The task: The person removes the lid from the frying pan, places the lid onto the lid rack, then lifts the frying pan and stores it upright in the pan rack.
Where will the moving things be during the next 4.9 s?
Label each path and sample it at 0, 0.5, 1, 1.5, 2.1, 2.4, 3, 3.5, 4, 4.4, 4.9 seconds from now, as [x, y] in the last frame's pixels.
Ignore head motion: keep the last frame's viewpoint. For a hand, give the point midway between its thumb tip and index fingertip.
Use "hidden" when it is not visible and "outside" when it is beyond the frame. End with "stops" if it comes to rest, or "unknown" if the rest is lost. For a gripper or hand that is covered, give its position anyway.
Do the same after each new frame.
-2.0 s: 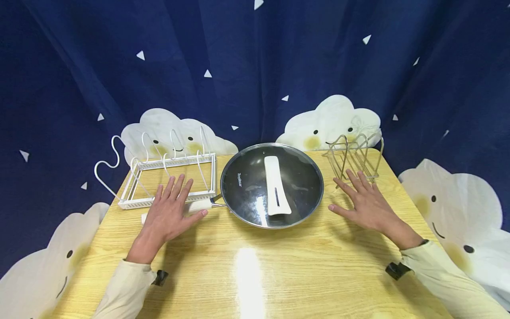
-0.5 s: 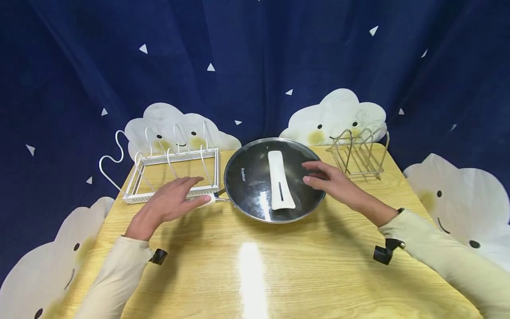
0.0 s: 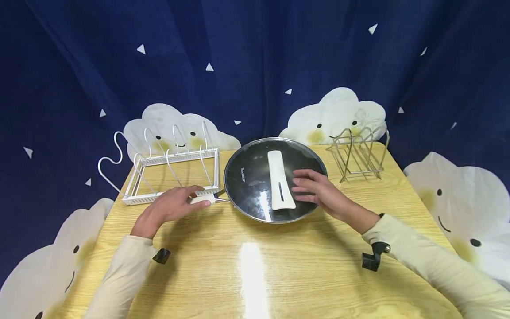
glass lid with white handle: [276, 179] [276, 179] [276, 179] [276, 179] [276, 178] [276, 178] [279, 173] [290, 158] [314, 140] [345, 126] [390, 110]
left hand: [209, 196] [209, 201] [210, 202] [209, 201] [209, 201] [209, 201] [209, 201] [209, 200] [211, 179] [242, 159] [283, 147]
right hand: [298, 176] [292, 179] [280, 187] [277, 187] [277, 187] [278, 186] [282, 181] [291, 171] [310, 160] [335, 153] [376, 139]

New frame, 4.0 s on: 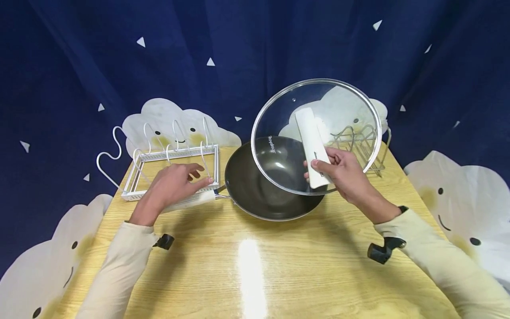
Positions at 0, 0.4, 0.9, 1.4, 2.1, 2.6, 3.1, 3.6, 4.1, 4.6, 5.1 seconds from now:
glass lid with white handle: [316, 137] [348, 124] [394, 108] [432, 102] [456, 109] [453, 113] [444, 116] [420, 114] [407, 118] [402, 118] [396, 118]
left hand: [212, 176] [243, 156] [285, 144] [317, 131] [340, 129] [345, 129] [350, 128] stops
right hand: [312, 158] [338, 151] [379, 137] [415, 133] [448, 141] [436, 146] [423, 147] [402, 144] [392, 145] [389, 144] [384, 143]

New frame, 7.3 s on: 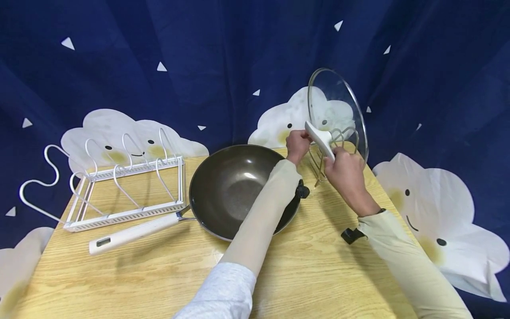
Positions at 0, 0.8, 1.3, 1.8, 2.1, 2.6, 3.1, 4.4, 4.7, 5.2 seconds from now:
left hand: [314, 137] [312, 138] [300, 132] [289, 133] [267, 137] [216, 159] [179, 194] [165, 217] [164, 218] [166, 225]
right hand: [331, 157] [329, 155] [324, 146] [306, 141] [299, 147] [296, 158] [295, 164] [298, 173] [297, 172] [293, 166]

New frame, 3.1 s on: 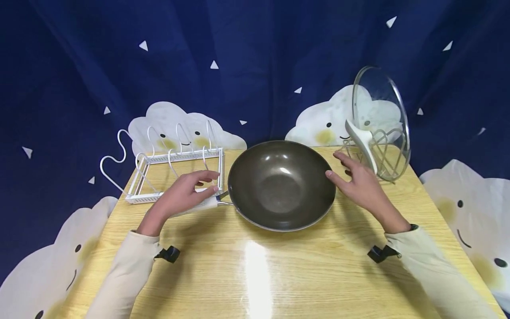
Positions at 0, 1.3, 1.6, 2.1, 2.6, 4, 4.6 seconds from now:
dark frying pan with white handle: [281, 186] [281, 185] [281, 185] [279, 183] [277, 181] [273, 177] [271, 172]
left hand: [221, 182] [207, 201] [207, 201] [208, 208] [209, 213] [229, 234] [244, 232]
right hand: [333, 162] [335, 172] [334, 171] [330, 165] [326, 160] [309, 144] [302, 137]

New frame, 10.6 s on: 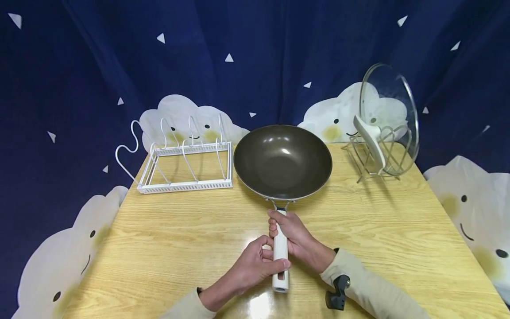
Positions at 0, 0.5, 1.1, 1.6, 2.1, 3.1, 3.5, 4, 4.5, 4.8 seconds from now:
dark frying pan with white handle: [283, 163] [286, 162] [285, 148] [282, 141] [277, 130] [264, 111] [255, 100] [243, 94] [229, 82] [220, 77]
left hand: [288, 257] [290, 260] [292, 259] [287, 257] [283, 251] [269, 234] [261, 226] [253, 223] [244, 219] [238, 218]
right hand: [272, 214] [275, 215] [273, 207] [269, 201] [265, 194] [254, 177] [247, 171] [237, 166] [227, 161] [220, 160]

